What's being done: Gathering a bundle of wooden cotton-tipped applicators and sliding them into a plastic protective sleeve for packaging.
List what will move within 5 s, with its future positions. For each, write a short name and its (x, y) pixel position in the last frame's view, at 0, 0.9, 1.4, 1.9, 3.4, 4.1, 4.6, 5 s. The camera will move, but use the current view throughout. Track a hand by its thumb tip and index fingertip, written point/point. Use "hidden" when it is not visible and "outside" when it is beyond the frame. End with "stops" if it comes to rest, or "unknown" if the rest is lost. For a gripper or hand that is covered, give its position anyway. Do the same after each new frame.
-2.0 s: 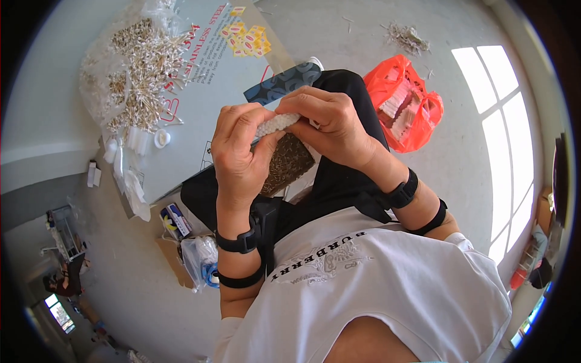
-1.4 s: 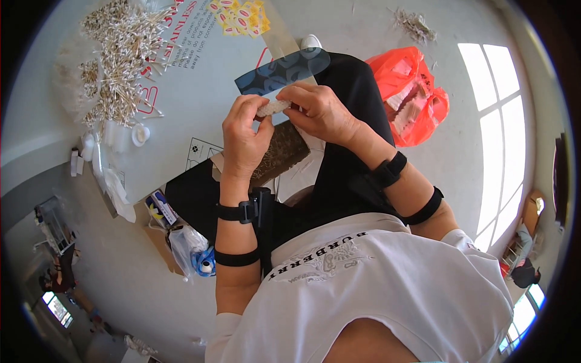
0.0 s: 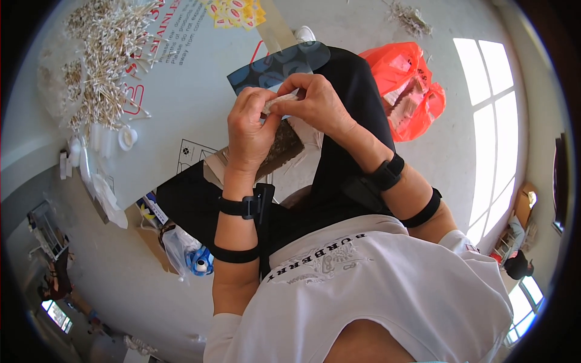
right hand: (278, 106)/(282, 99) (290, 110)/(287, 97) (293, 109)/(286, 94) (297, 110)/(290, 93) (295, 99)/(293, 96) (296, 103)/(288, 93) (294, 111)/(290, 100) (293, 110)/(290, 96)

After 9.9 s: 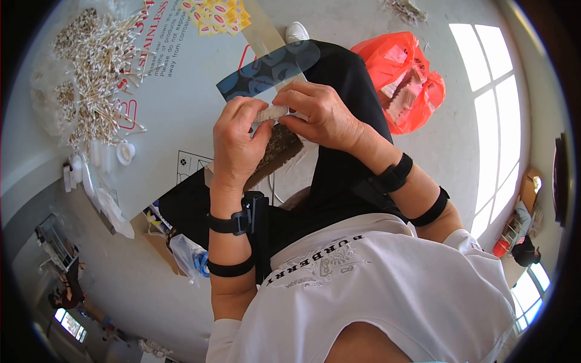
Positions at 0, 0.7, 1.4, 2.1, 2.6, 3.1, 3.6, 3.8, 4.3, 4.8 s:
clear plastic packet of cotton swabs with yellow label: (271, 113) (276, 115) (271, 120) (274, 117) (261, 121) (265, 138) (267, 128) (270, 126) stops
left hand: (267, 122)/(265, 106) (266, 122)/(270, 110) (262, 128)/(263, 112) (272, 123)/(270, 108) (255, 125)/(253, 104) (264, 135)/(259, 107) (257, 120)/(255, 92) (265, 124)/(261, 97) (269, 126)/(264, 101) (263, 128)/(259, 104)
right hand: (287, 118)/(279, 102) (287, 122)/(277, 107) (287, 124)/(278, 111) (282, 126)/(274, 110) (270, 135)/(262, 113) (276, 164)/(269, 133) (287, 148)/(269, 122) (283, 158)/(272, 122) (276, 151)/(271, 117) (267, 162)/(266, 121)

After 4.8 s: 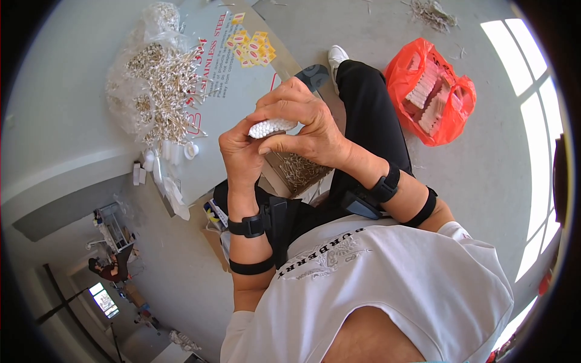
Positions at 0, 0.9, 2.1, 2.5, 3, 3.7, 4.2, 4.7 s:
clear plastic packet of cotton swabs with yellow label: (271, 128) (267, 118) (265, 118) (272, 136) (273, 130) (275, 140) (280, 135) (283, 137)
left hand: (275, 131)/(269, 115) (273, 130)/(269, 112) (283, 127)/(267, 103) (299, 133)/(285, 115) (294, 140)/(274, 114) (283, 151)/(265, 128) (278, 142)/(269, 125) (291, 144)/(278, 123)
right hand: (261, 146)/(256, 121) (283, 126)/(267, 100) (282, 129)/(278, 111) (285, 136)/(277, 118) (291, 136)/(280, 114) (291, 150)/(283, 123) (291, 143)/(287, 123) (291, 139)/(284, 123)

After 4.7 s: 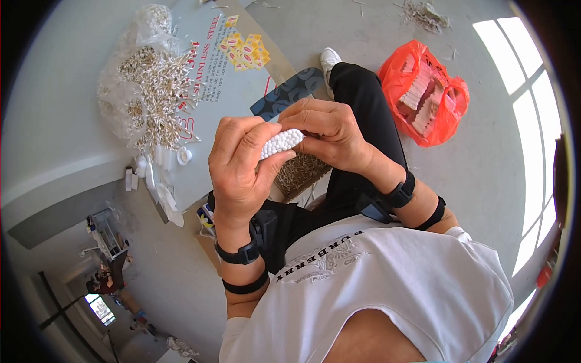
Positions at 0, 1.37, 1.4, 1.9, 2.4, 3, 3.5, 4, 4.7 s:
clear plastic packet of cotton swabs with yellow label: (281, 142) (267, 117) (268, 117) (274, 129) (274, 132) (285, 116) stops
left hand: (289, 150)/(276, 128) (239, 122)/(241, 114) (243, 123)/(241, 114) (276, 139)/(266, 118) (276, 135)/(265, 121) (289, 118)/(282, 109) (292, 116)/(285, 107) (292, 115)/(284, 105) (284, 117)/(282, 111)
right hand: (288, 144)/(281, 128) (276, 129)/(273, 117) (276, 128)/(274, 116) (284, 137)/(276, 118) (288, 135)/(277, 120) (289, 118)/(285, 109) (286, 109)/(291, 109) (299, 118)/(291, 105) (298, 116)/(294, 109)

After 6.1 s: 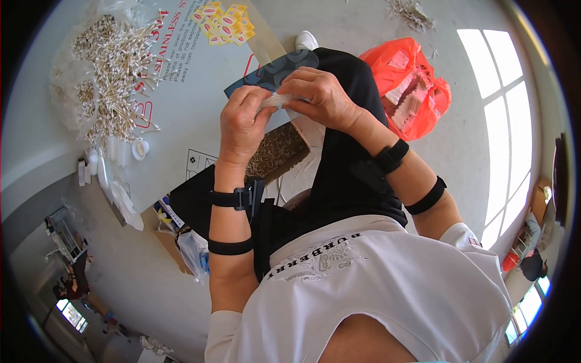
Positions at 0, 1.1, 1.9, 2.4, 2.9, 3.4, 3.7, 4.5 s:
left hand: (272, 108)/(268, 95) (289, 106)/(280, 95) (282, 103)/(273, 92) (274, 97)/(275, 91) (278, 102)/(279, 98) (260, 97)/(263, 78) (278, 120)/(288, 90) (273, 106)/(266, 91)
right hand: (288, 105)/(284, 92) (286, 91)/(285, 95) (283, 93)/(284, 93) (283, 99)/(282, 94) (287, 100)/(285, 98) (285, 94)/(289, 93) (284, 83)/(289, 90) (277, 109)/(271, 92)

